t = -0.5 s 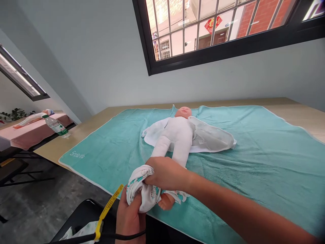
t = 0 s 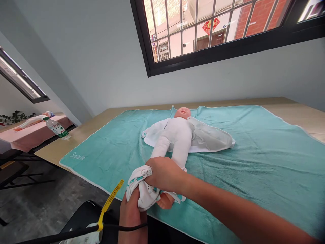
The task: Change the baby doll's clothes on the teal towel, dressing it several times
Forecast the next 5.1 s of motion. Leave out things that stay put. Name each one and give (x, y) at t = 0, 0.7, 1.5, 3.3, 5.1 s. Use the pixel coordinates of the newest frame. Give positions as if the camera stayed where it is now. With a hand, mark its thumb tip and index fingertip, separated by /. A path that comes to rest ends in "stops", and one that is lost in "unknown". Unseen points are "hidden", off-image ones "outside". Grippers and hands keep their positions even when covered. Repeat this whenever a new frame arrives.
white patterned baby pants: (146, 189) (150, 184) (147, 185) hidden (160, 149)
baby doll: (177, 137) (177, 137) (176, 137) hidden (179, 130)
right hand: (146, 178)/(152, 179) (148, 172)/(146, 170) (145, 185)/(146, 178) unknown

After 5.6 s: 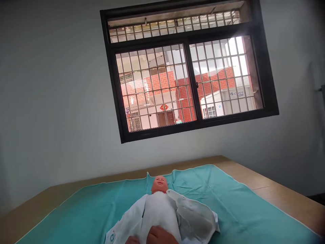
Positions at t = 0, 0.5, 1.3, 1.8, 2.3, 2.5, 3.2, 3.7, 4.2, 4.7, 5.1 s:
right hand: outside outside outside (169, 218)/(171, 219) (170, 226)/(173, 226) (170, 222)/(173, 226) (167, 206)/(171, 209) (174, 218)/(180, 228) (177, 220)/(178, 221) (172, 208)/(172, 207) (171, 204)/(171, 208)

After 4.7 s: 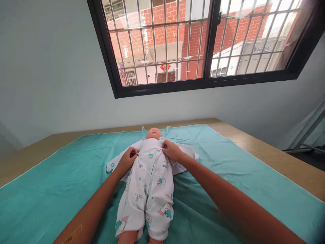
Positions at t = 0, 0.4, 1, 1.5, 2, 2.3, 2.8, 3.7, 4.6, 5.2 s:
white patterned baby pants: (148, 188) (151, 183) (151, 184) (150, 187) (148, 188) (148, 188) (149, 187) (150, 181) (151, 185) (151, 180)
left hand: (140, 154)/(137, 155) (151, 148)/(150, 147) (144, 145)/(143, 149) (141, 149)/(141, 154) (153, 146)/(153, 149) (150, 145)/(148, 149) (144, 152)/(141, 157) (139, 148)/(138, 153) (137, 163)/(142, 157) (140, 167)/(145, 155)
right hand: (165, 150)/(165, 150) (165, 147)/(164, 150) (163, 146)/(166, 152) (164, 148)/(169, 154) (160, 150)/(167, 156) (160, 149)/(166, 156) (165, 146)/(168, 152) (167, 145)/(168, 149) (166, 154)/(168, 157) (168, 163)/(163, 160)

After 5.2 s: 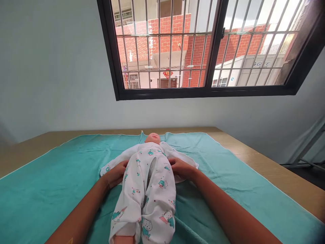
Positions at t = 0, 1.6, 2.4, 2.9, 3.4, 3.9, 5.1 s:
white patterned baby pants: (147, 190) (158, 190) (159, 194) (159, 193) (158, 193) (158, 195) (157, 198)
left hand: (136, 174)/(142, 162) (142, 165)/(145, 162) (140, 158)/(135, 160) (142, 159)/(141, 163) (139, 156)/(138, 158) (137, 155)/(140, 157) (137, 156)/(135, 159)
right hand: (166, 172)/(161, 168) (168, 155)/(168, 156) (167, 154)/(170, 156) (168, 153)/(166, 153) (167, 153)/(167, 152) (157, 156)/(152, 153) (147, 168)/(143, 160)

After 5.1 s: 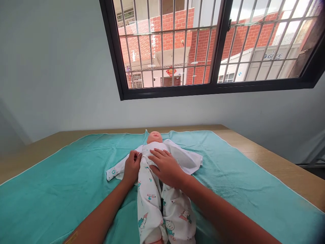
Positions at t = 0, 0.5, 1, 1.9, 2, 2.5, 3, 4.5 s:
left hand: (141, 154)/(140, 157) (142, 157)/(141, 155) (142, 161)/(146, 153) (141, 155)/(143, 156) (140, 154)/(143, 157) (142, 156)/(143, 158) (144, 155)/(145, 155) (141, 162)/(144, 160)
right hand: (151, 166)/(147, 158) (151, 168)/(146, 159) (151, 168)/(147, 160) (151, 167)/(146, 160) (151, 167)/(146, 160) (164, 153)/(161, 149) (169, 150)/(165, 150) (163, 147)/(169, 153)

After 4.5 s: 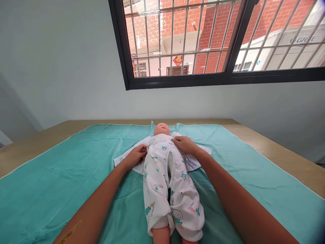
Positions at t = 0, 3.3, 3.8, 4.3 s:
white patterned baby pants: (169, 183) (165, 179) (162, 177) (164, 180)
left hand: (149, 153)/(151, 152) (146, 147)/(150, 149) unknown
right hand: (171, 140)/(178, 146) (174, 145)/(171, 147) (172, 148)/(171, 147) (171, 144)/(169, 144)

